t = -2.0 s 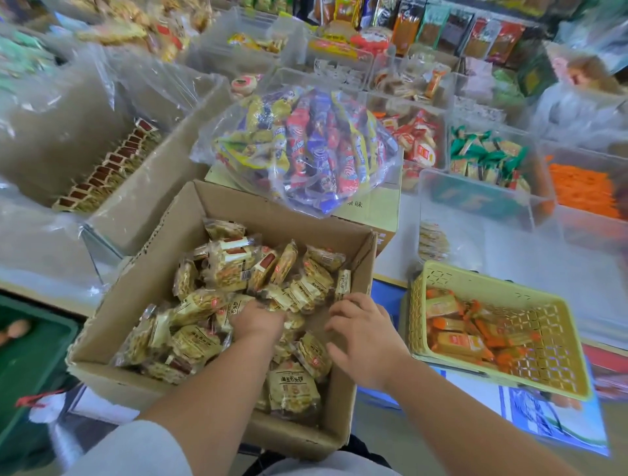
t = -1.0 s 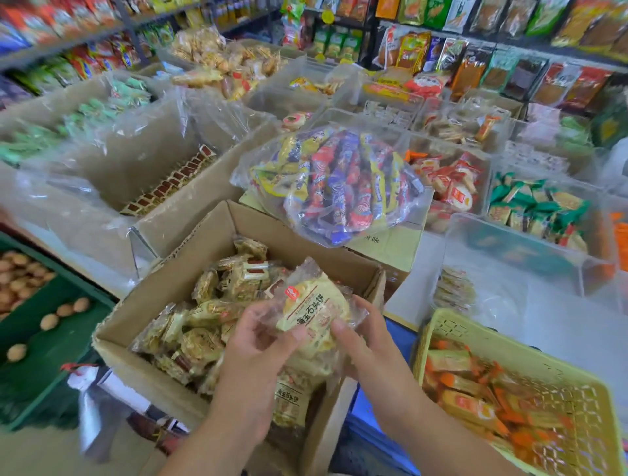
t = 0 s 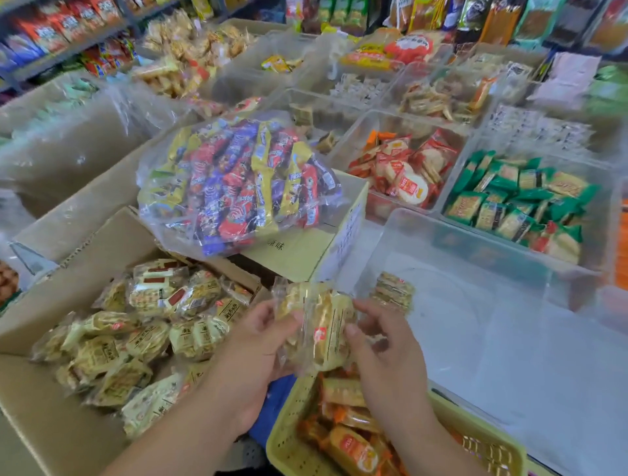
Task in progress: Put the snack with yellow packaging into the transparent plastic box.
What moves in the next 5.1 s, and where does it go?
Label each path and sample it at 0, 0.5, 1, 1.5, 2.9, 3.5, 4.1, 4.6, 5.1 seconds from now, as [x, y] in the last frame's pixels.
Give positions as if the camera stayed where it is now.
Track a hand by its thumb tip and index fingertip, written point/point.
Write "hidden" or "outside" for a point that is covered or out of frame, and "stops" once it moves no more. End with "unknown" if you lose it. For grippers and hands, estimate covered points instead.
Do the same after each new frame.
yellow wrapped cracker packet: [332, 329] [411, 280] [403, 262] [395, 274] [426, 270] stops
yellow wrapped cracker packet: [292, 312] [347, 297] [343, 296] [336, 292] [419, 245] [390, 261] [432, 253] stops
yellow wrapped cracker packet: hidden hidden hidden hidden [346, 316] [344, 315] [348, 290] [447, 289] [439, 255]
transparent plastic box: [451, 290] [451, 290] [451, 290] [451, 290] [451, 290] [451, 290] [451, 290] [451, 290] [470, 317]
left hand: [306, 315]/[305, 300] [338, 296]/[341, 289] [330, 302]/[334, 292] [322, 297]/[328, 291] [329, 310]/[336, 303] [327, 307]/[335, 301] [337, 287]/[344, 284] [359, 298]/[343, 264] [361, 316]/[378, 286]
right hand: [347, 323]/[350, 303] [405, 291]/[409, 276] [407, 270]/[403, 265] [399, 278]/[398, 262] [423, 251]/[419, 243] [387, 269]/[389, 253] [360, 305]/[364, 268] [439, 298]/[438, 279] [441, 262]/[440, 252]

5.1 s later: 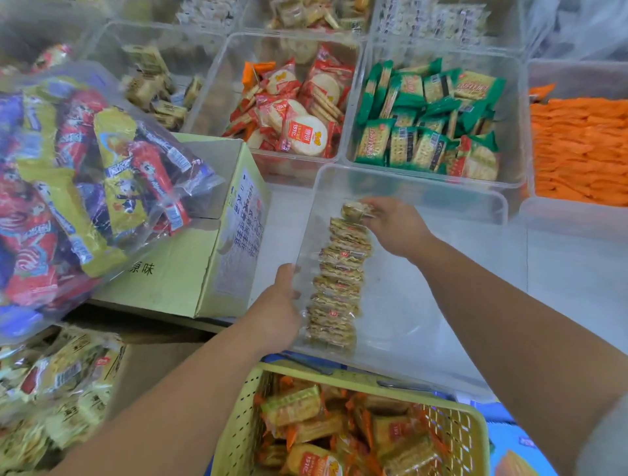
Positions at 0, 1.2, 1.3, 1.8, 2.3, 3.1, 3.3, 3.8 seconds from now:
yellow wrapped cracker packet: [357, 211] [342, 224] [344, 225] [336, 229] [333, 229] [341, 230] stops
left hand: [289, 311]/[299, 267] [290, 306]/[298, 260] [291, 306]/[297, 260] [289, 306]/[298, 261] [279, 329]/[264, 271] outside outside outside
right hand: [362, 217]/[360, 203] [337, 254]/[331, 211] [354, 265]/[334, 215] [331, 247]/[324, 218] [316, 244]/[327, 210] outside/[51, 470] outside/[72, 465] outside/[74, 472]

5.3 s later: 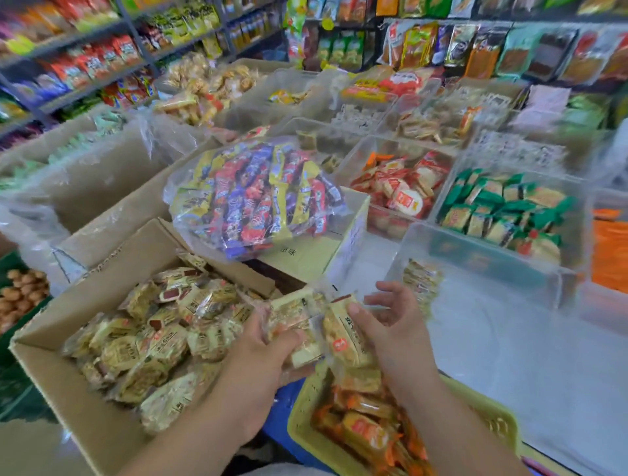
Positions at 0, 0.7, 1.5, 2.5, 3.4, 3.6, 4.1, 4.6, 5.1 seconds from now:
yellow wrapped cracker packet: [345, 334] [451, 269] [416, 261] [436, 259] [436, 259] [436, 259] [447, 260] [438, 266] [421, 261]
yellow wrapped cracker packet: [292, 314] [371, 285] [364, 282] [380, 311] [393, 320] [416, 312] [484, 290] [482, 264] [431, 252]
yellow wrapped cracker packet: [302, 348] [376, 304] [372, 300] [372, 358] [374, 356] [388, 335] [430, 289] [417, 289] [412, 295]
left hand: [306, 331]/[277, 292] [370, 296]/[362, 272] [364, 296]/[359, 278] [344, 290]/[366, 318] [376, 307]/[378, 302] [405, 275]/[403, 295] [450, 276]/[441, 263] [435, 274]/[437, 263] [429, 281]/[433, 276]
right hand: [349, 301]/[372, 288] [444, 278]/[442, 268] [420, 259]/[423, 260] [390, 325]/[382, 306] [414, 354]/[402, 306] [440, 329]/[422, 295] [484, 299]/[488, 300] [483, 272]/[481, 264] [439, 257]/[434, 252]

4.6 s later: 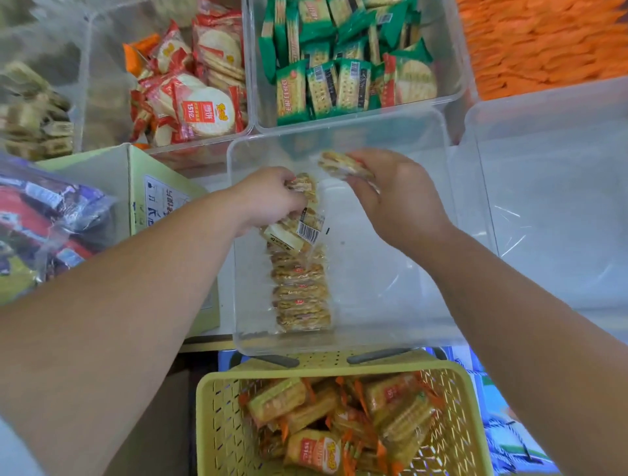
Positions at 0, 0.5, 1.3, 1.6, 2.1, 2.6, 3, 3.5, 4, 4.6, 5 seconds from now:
yellow wrapped cracker packet: [302, 184] [279, 190] [279, 190] [279, 190] [279, 190] [279, 190] [279, 190] hidden hidden hidden hidden
yellow wrapped cracker packet: [343, 165] [282, 172] [280, 167] [277, 167] [275, 174] stops
yellow wrapped cracker packet: [294, 232] [287, 254] [261, 292] [264, 298] [265, 300] [263, 297] [252, 289] [249, 402] [269, 468] [318, 364] [366, 316]
left hand: [302, 202]/[300, 178] [297, 223]/[300, 208] [253, 268]/[232, 223] [256, 267]/[229, 222] [254, 269]/[231, 223] [254, 271]/[234, 224] [237, 270]/[214, 236] [188, 360]/[256, 360] [217, 434]/[233, 439] [217, 379]/[211, 351] [310, 372]/[242, 307]
right hand: [352, 173]/[346, 159] [297, 170]/[290, 164] [274, 152]/[309, 172] [265, 160]/[303, 171] [265, 170]/[305, 177] [296, 171]/[305, 176] [294, 174]/[317, 161] [263, 420]/[254, 368] [304, 457]/[299, 420] [360, 369]/[343, 342] [374, 315]/[380, 310]

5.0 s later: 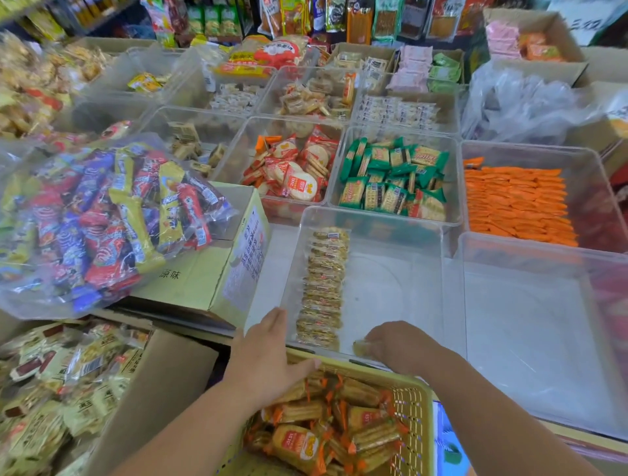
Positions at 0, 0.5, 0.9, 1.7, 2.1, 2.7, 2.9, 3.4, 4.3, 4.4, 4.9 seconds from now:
yellow wrapped cracker packet: [363, 348] [348, 344] [349, 348] hidden hidden hidden hidden hidden hidden hidden hidden
yellow wrapped cracker packet: hidden hidden hidden hidden hidden hidden hidden [129, 399] [33, 424] outside outside
left hand: [321, 355]/[285, 304] [323, 356]/[292, 333] [313, 359]/[292, 319] outside [45, 427]/[36, 403] [112, 391]/[107, 379] [123, 383]/[115, 375] [132, 406]/[130, 385] [43, 432]/[42, 392] [14, 439]/[9, 401] outside
right hand: [370, 346]/[374, 349] [357, 343]/[344, 342] [362, 342]/[351, 330] outside/[40, 456] outside/[74, 454] outside/[78, 459] outside/[81, 457] outside/[84, 459] outside/[44, 436] outside/[36, 411] outside/[34, 367]

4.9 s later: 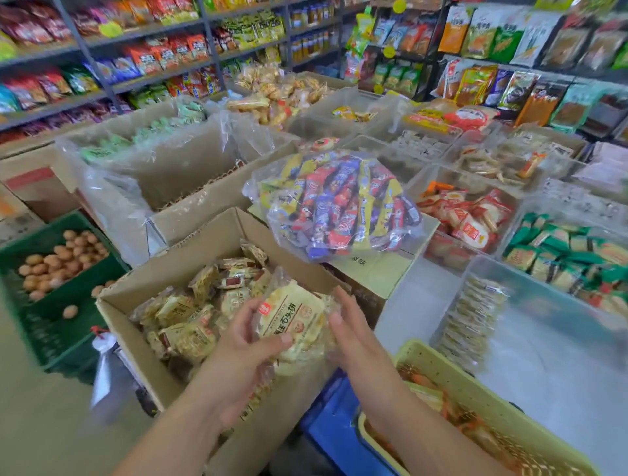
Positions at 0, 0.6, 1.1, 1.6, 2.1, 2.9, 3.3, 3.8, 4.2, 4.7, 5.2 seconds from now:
yellow wrapped cracker packet: [291, 316] [436, 361] [472, 349] [538, 343] [495, 381] [502, 388] [545, 389] [545, 389] [545, 389] [545, 389] hidden
yellow wrapped cracker packet: hidden hidden [427, 341] [439, 343] [440, 351] [447, 353] [461, 359] [489, 352] [517, 375] [488, 375] [525, 362]
yellow wrapped cracker packet: hidden hidden hidden hidden hidden hidden [443, 384] [454, 377] [447, 368] [443, 363] [451, 342]
left hand: [299, 343]/[279, 297] [398, 330]/[405, 334] [439, 337]/[426, 323] [412, 325]/[416, 320] [411, 334]/[414, 327] [420, 335]/[420, 331] [454, 349]/[435, 343] [438, 339]/[443, 350] [424, 335]/[438, 343] [421, 332]/[437, 338] [438, 323]/[438, 317]
right hand: [332, 307]/[336, 279] [447, 358]/[465, 318] [448, 363]/[453, 324] [532, 355]/[533, 331] [516, 395]/[503, 380] [500, 382]/[497, 370] [467, 380]/[460, 343] [507, 368]/[496, 344] [532, 378]/[522, 373] [492, 383]/[487, 365] [496, 355]/[500, 318]

